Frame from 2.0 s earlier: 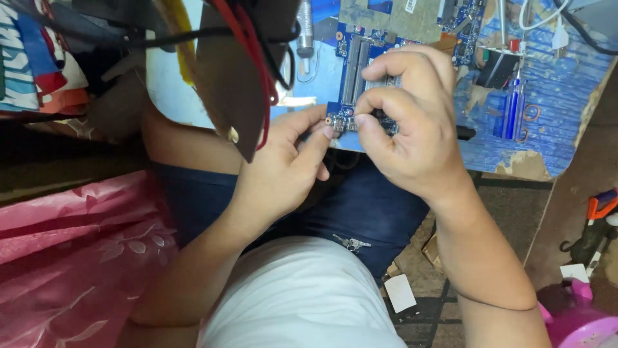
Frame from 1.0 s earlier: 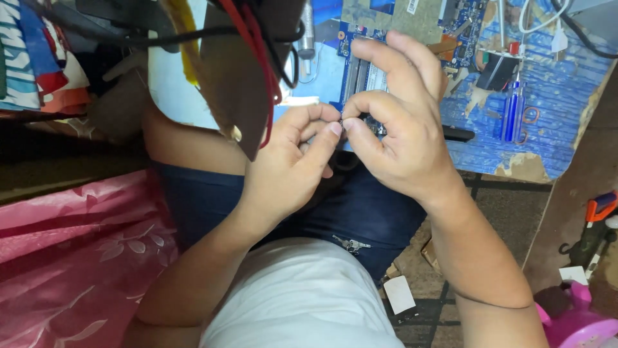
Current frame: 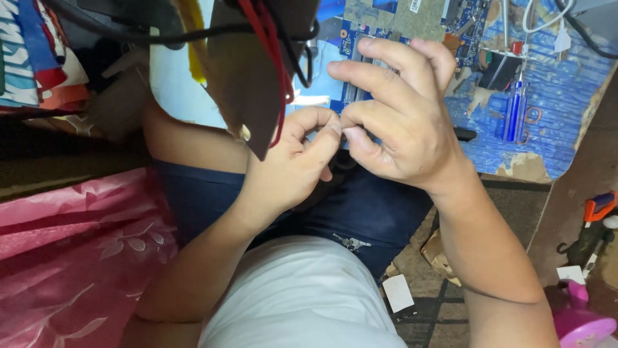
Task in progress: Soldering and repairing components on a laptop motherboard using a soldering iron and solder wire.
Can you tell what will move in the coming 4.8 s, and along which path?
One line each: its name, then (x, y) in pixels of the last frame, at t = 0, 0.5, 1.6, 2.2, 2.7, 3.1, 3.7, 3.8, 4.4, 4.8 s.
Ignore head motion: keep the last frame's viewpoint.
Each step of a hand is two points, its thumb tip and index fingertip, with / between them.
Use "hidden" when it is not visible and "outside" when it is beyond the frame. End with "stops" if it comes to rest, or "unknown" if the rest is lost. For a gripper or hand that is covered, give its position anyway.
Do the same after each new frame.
blue laptop motherboard: (408, 33) (415, 23) (449, 21) (450, 23) (444, 23) (440, 26) (438, 27) (437, 27) (430, 37) (430, 37)
left hand: (335, 124)/(341, 141) (323, 122)/(337, 112) (308, 154)/(330, 177) (310, 161)/(331, 177) (322, 165)/(323, 175) (321, 160)/(319, 173) (325, 146)/(313, 163) (326, 147)/(313, 164) (326, 148)/(317, 169) (321, 148)/(323, 167)
right hand: (349, 126)/(350, 125) (356, 118)/(362, 127) (345, 116)/(344, 104) (350, 110)/(347, 100) (365, 104)/(362, 121) (363, 107)/(368, 135) (362, 109)/(365, 129) (362, 118)/(361, 131) (355, 131)/(354, 129) (356, 130)/(361, 130)

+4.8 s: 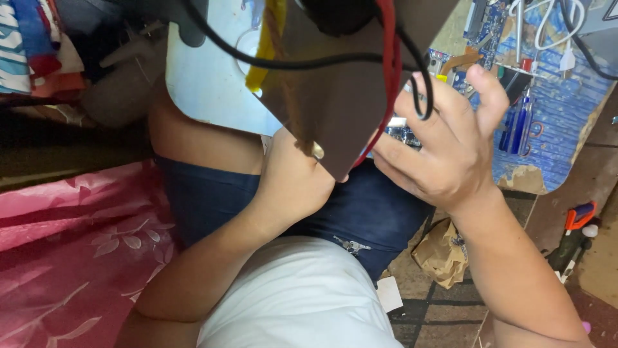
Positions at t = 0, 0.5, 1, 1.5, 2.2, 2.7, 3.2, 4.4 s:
blue laptop motherboard: (454, 50) (449, 54) (452, 54) (443, 56) (433, 59) (433, 64) stops
left hand: (336, 153)/(337, 171) (336, 152)/(328, 165) (338, 157)/(324, 163) (338, 162)/(318, 163) (344, 138)/(352, 134) (357, 128)/(366, 118) (357, 128)/(362, 110) (356, 126)/(354, 110)
right hand: (374, 137)/(378, 137) (368, 137)/(376, 133) (380, 139)/(389, 145) (377, 154)/(373, 132) (372, 141)/(384, 144) (375, 143)/(385, 138) (375, 145)/(383, 139) (382, 141)/(380, 135)

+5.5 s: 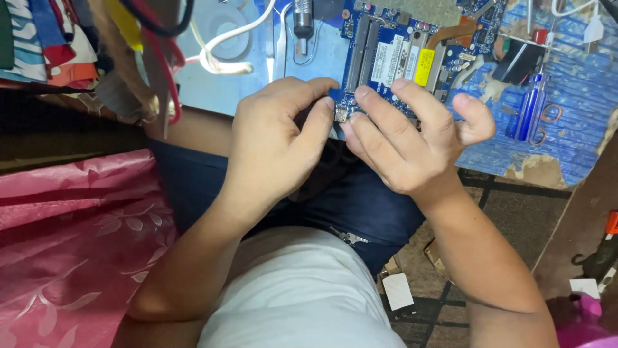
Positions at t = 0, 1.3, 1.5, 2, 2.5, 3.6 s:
blue laptop motherboard: (411, 41) (410, 41) (410, 40) (402, 62) (402, 62) (408, 61)
left hand: (325, 103)/(338, 87) (321, 100)/(332, 81) (320, 102)/(332, 82) (320, 151)/(326, 118) (311, 136)/(326, 121) (323, 132)/(338, 138)
right hand: (353, 128)/(361, 120) (351, 117)/(359, 118) (349, 115)/(361, 119) (345, 139)/(357, 141) (343, 140)/(356, 141) (494, 141)/(496, 113)

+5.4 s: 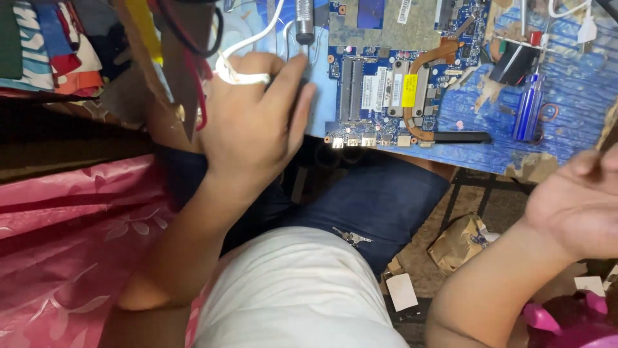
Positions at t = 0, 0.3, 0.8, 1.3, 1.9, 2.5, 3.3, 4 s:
yellow-handled soldering iron: hidden (522, 169) (445, 189) (426, 197) (418, 195) stops
thin solder wire: (316, 54) (308, 59) (296, 66) (306, 70) stops
left hand: (306, 82)/(300, 59) (291, 62)/(289, 64) (296, 110)/(308, 104) (321, 122)/(317, 126) (325, 122)/(318, 130) (322, 123)/(318, 130) stops

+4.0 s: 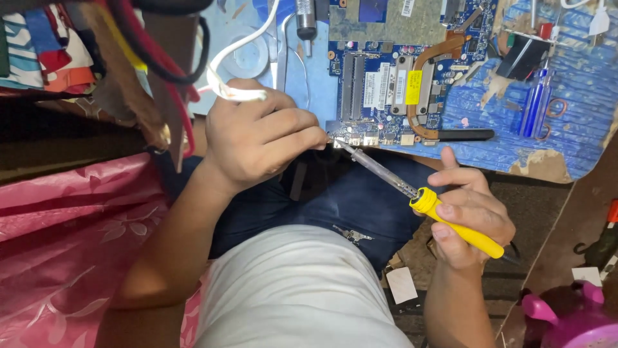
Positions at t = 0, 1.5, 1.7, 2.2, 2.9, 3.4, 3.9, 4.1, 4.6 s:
thin solder wire: (305, 72) (306, 71) (305, 71) (298, 68) (293, 65) stops
left hand: (317, 124)/(321, 135) (312, 124)/(322, 133) (315, 126)/(322, 133) (307, 128)/(304, 125) (322, 138)/(323, 115) (321, 143)/(324, 119) stops

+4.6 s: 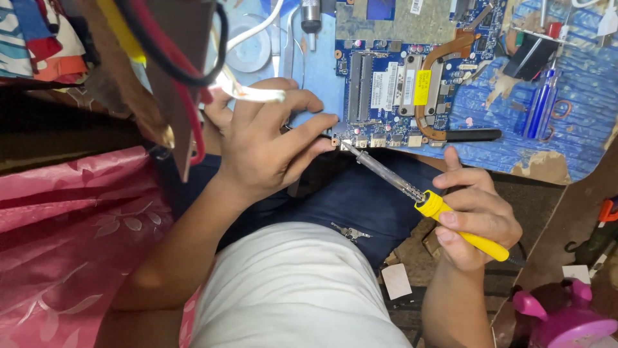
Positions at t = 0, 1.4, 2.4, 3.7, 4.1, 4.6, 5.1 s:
right hand: (444, 229)/(445, 220) (437, 228)/(433, 231) (432, 233)/(428, 238) (435, 230)/(431, 237) (436, 233)/(431, 235) stops

